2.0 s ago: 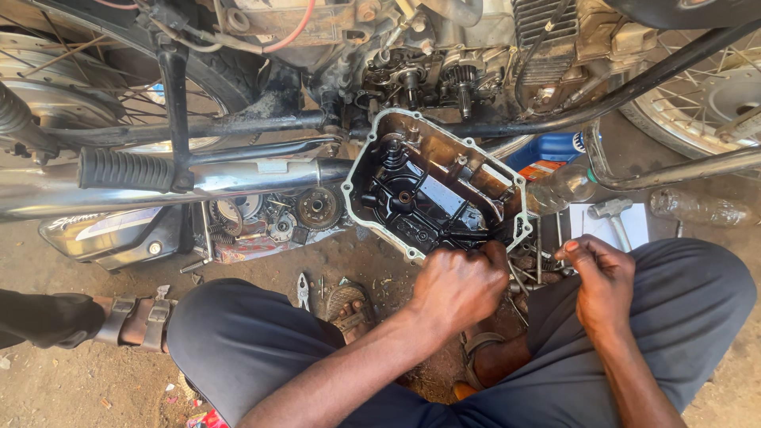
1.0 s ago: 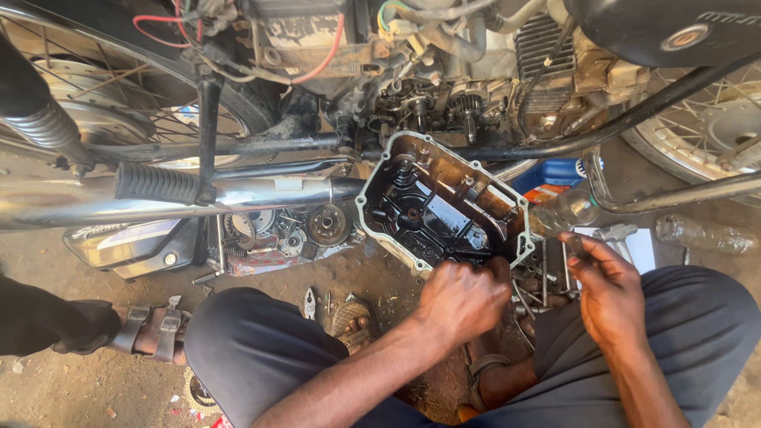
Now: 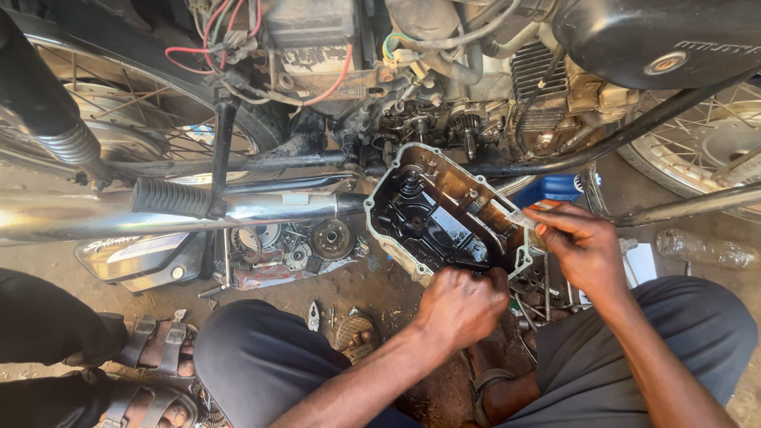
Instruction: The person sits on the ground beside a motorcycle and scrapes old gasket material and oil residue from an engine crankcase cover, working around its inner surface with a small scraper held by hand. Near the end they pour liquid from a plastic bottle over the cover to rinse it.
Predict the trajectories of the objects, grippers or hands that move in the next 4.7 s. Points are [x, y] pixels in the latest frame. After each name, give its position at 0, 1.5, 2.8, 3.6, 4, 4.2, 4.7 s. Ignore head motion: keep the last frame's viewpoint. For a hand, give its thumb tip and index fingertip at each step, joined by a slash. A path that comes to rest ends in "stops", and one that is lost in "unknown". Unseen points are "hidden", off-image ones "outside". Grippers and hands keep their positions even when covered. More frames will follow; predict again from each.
small flat metal scraper blade: [523, 220] [517, 248] [519, 251] [523, 250] [510, 261] [508, 260] [516, 248]
left hand: [489, 302]/[482, 302] [491, 305]/[488, 307] [493, 307]/[491, 307] [493, 306]/[491, 302] [492, 303]/[484, 309] [491, 299]/[487, 296] [503, 301]/[487, 277]
right hand: [542, 232]/[528, 211] [537, 253]/[524, 233] [545, 261]/[530, 238] [542, 270]/[532, 243] [537, 277]/[525, 246] [533, 275]/[522, 247] [534, 265]/[528, 240]

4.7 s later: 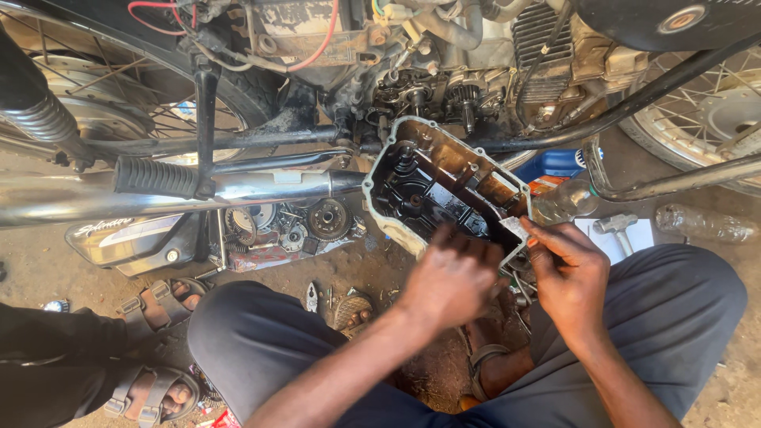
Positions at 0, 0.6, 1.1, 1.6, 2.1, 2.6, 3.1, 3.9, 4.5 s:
small flat metal scraper blade: [515, 226] [515, 225] [519, 228] [518, 242] [522, 241] [525, 239] [526, 236] stops
left hand: [501, 279]/[485, 256] [474, 278]/[459, 274] [480, 284]/[468, 281] [481, 283]/[484, 275] [487, 277]/[491, 273] [492, 276]/[490, 278] [495, 275]/[499, 272] [487, 286]/[516, 266] [501, 277]/[512, 265]
right hand: [533, 243]/[527, 217] [533, 242]/[527, 215] [539, 250]/[530, 222] [538, 265]/[531, 234] [539, 265]/[533, 235] [545, 263]/[538, 233] [544, 257]/[540, 229] [549, 256]/[542, 228] [552, 253]/[544, 225]

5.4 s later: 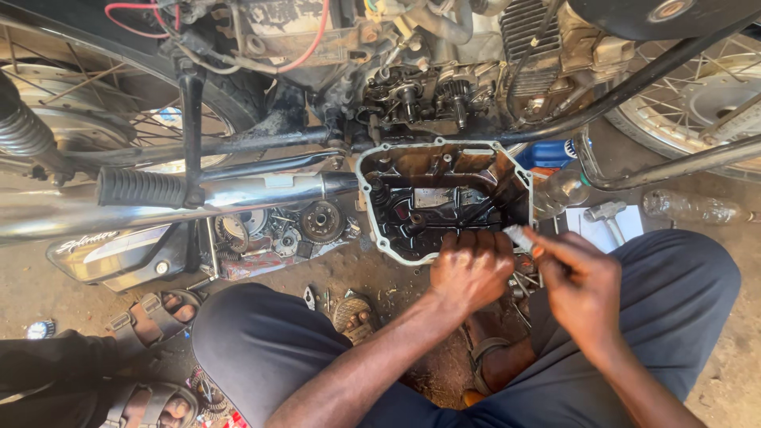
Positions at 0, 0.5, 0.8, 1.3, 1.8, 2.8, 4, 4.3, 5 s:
oily metal crankcase cover: [445, 202] [445, 201] [443, 200] [446, 201] [454, 200] [456, 200] stops
small flat metal scraper blade: [518, 238] [515, 236] [517, 230] [531, 201] [509, 220] [509, 220] [508, 227] [505, 228] [502, 231]
left hand: [496, 246]/[494, 234] [493, 251]/[491, 240] [489, 260]/[492, 266] [427, 281]/[431, 289] [453, 278]/[449, 266] [461, 277]/[462, 260] [478, 274]/[479, 263] [479, 278]/[477, 261] [483, 270]/[483, 263]
right hand: [541, 245]/[533, 218] [541, 251]/[532, 222] [534, 247]/[530, 221] [546, 221]/[544, 196] [538, 225]/[527, 204] [534, 235]/[524, 209] [525, 247]/[515, 219] [526, 251]/[517, 222] [521, 256]/[513, 226]

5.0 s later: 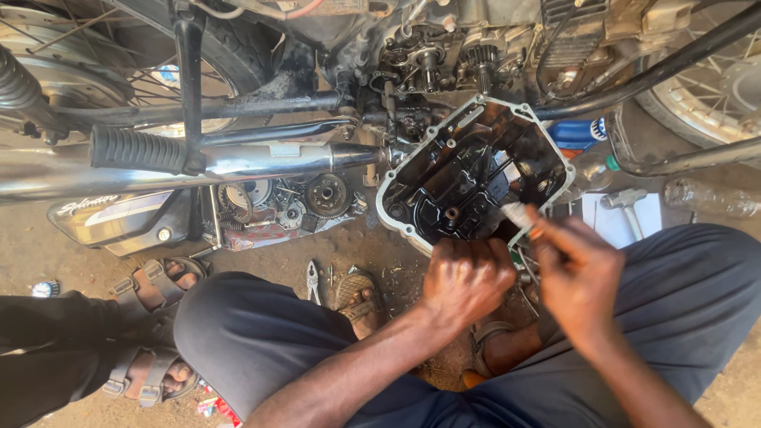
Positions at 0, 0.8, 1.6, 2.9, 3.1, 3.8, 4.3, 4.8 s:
oily metal crankcase cover: [474, 177] [476, 179] [477, 183] [455, 185] [459, 187] [460, 183] [464, 184] [469, 183]
small flat metal scraper blade: [516, 214] [543, 194] [541, 197] [543, 239] [557, 234] [570, 197] [559, 205] [541, 205]
left hand: [493, 253]/[493, 246] [495, 260]/[493, 246] [495, 266]/[496, 245] [462, 278]/[468, 257] [464, 262]/[463, 254] [466, 261]/[466, 244] [473, 264]/[473, 244] [479, 259]/[479, 245]
right hand: [534, 242]/[528, 210] [557, 219]/[551, 188] [556, 220]/[550, 194] [547, 242]/[554, 230] [559, 244]/[566, 233] [568, 221]/[578, 196] [567, 228]/[566, 197] [553, 222]/[555, 198]

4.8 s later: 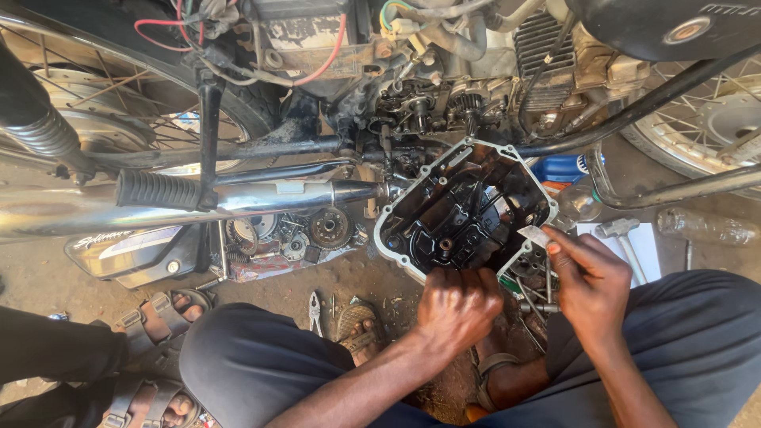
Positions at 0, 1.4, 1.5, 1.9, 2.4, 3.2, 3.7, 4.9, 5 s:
small flat metal scraper blade: [534, 235] [512, 236] [522, 226] [520, 229] [518, 232] [529, 239] [527, 211] [508, 249] [506, 253]
left hand: [478, 289]/[477, 274] [487, 283]/[482, 273] [483, 285]/[480, 274] [488, 287]/[490, 271] [484, 285]/[480, 277] [486, 283]/[481, 269] [458, 290]/[450, 264] [442, 300]/[442, 304] [438, 301]/[439, 305]
right hand: [547, 251]/[546, 228] [533, 246]/[531, 222] [534, 242]/[532, 220] [537, 241]/[535, 220] [536, 242]/[530, 221] [546, 247]/[539, 227] [537, 222]/[536, 206] [529, 261]/[521, 239] [528, 260]/[519, 237]

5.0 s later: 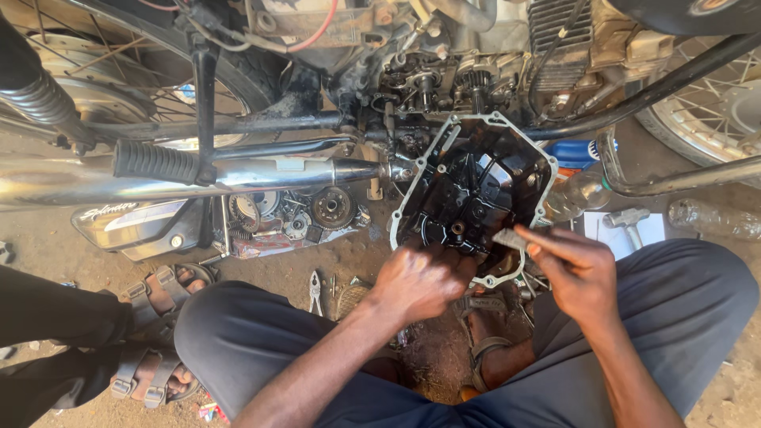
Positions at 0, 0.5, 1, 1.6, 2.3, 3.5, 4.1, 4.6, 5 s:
oily metal crankcase cover: [474, 197] [475, 197] [472, 196] [473, 196] [476, 194] [483, 189] [480, 193] [458, 191] [458, 190]
small flat metal scraper blade: [509, 239] [509, 237] [507, 235] [509, 246] [518, 253] [520, 251] [524, 246] [495, 255] [492, 255]
left hand: [438, 285]/[439, 289] [440, 284]/[442, 289] [446, 272]/[464, 256] [444, 282]/[444, 285] [455, 294]/[467, 283] [435, 265]/[459, 247] [470, 289]/[441, 275] [479, 277]/[467, 287] [470, 282]/[466, 292]
right hand: [530, 247]/[523, 224] [530, 243]/[522, 222] [528, 243]/[520, 221] [532, 248]/[523, 227] [531, 274]/[533, 248] [533, 272]/[535, 246] [534, 265]/[539, 242] [521, 266]/[519, 238] [520, 270]/[517, 240]

